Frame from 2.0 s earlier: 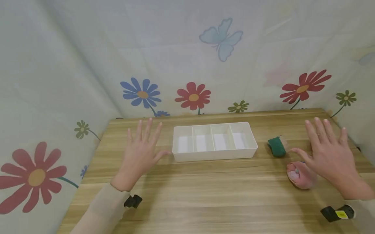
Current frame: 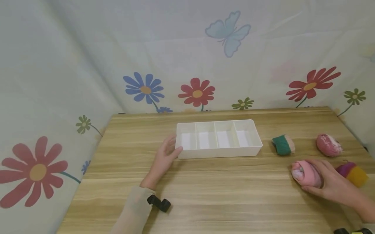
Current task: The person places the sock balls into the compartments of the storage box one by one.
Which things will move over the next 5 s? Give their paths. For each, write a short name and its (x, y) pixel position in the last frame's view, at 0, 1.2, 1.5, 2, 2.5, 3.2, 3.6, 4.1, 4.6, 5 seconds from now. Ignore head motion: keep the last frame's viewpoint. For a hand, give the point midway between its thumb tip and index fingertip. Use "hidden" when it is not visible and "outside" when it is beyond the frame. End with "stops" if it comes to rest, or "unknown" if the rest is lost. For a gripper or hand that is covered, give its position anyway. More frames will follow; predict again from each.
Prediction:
light pink sock ball: (306, 174) (286, 149) (280, 143) (270, 137) (257, 132) (248, 131) (247, 132) (246, 135) stops
right hand: (296, 172) (278, 149) (271, 144) (261, 137) (249, 133) (241, 131) (239, 132) (237, 135) (239, 133) (242, 130)

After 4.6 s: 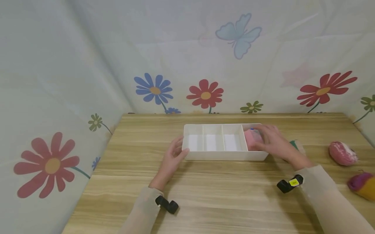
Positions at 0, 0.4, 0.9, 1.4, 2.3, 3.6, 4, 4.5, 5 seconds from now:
right hand: (247, 136) (250, 133) (258, 132) (266, 134) (282, 138) (284, 149) (282, 149) (282, 148) (283, 144)

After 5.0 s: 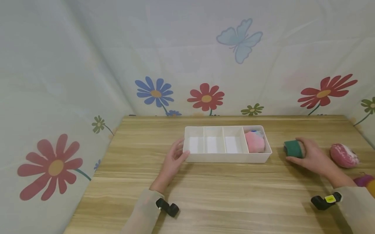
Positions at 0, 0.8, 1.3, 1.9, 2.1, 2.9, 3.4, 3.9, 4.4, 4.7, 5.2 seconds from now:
green and beige sock ball: (295, 150) (292, 145) (286, 141) (274, 135) (267, 133) (247, 134) (241, 134) (236, 135) (233, 138) (233, 142) (233, 143)
right hand: (284, 147) (282, 143) (276, 139) (264, 134) (258, 132) (239, 133) (232, 133) (228, 135) (225, 138) stops

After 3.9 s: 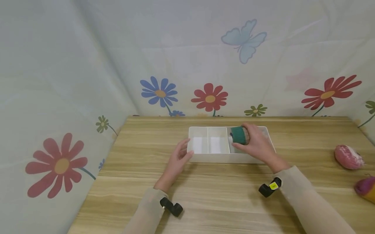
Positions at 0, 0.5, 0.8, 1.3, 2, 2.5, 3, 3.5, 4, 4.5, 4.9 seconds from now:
green and beige sock ball: (240, 135) (237, 138) (236, 142) stops
right hand: (231, 135) (229, 138) (228, 139) (228, 140) (237, 135) (245, 136) (252, 137) (258, 136) (267, 139) (275, 141) (281, 143)

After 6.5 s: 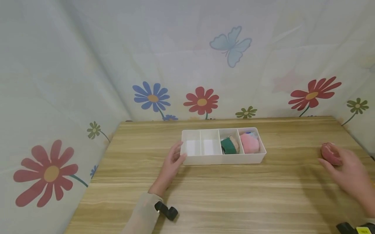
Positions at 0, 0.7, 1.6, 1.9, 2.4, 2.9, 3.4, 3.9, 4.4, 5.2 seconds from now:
purple and yellow sock ball: (356, 182) (356, 182) (357, 182) (356, 182) (354, 182) (354, 181) (353, 180) (352, 174) (343, 166) (320, 155)
right hand: (317, 149) (346, 160) (350, 171) (350, 172) (344, 174) unknown

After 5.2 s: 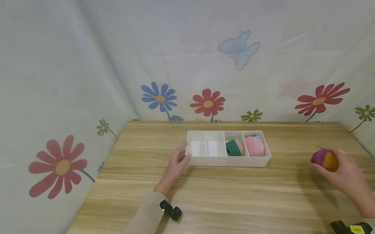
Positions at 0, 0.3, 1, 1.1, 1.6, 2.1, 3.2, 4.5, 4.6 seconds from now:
purple and yellow sock ball: (325, 160) (317, 156) (298, 144) (296, 144) (287, 141) (275, 139) (253, 138) (232, 139) (230, 139)
right hand: (313, 156) (306, 153) (288, 142) (285, 141) (276, 139) (264, 137) (244, 137) (223, 138) (221, 138)

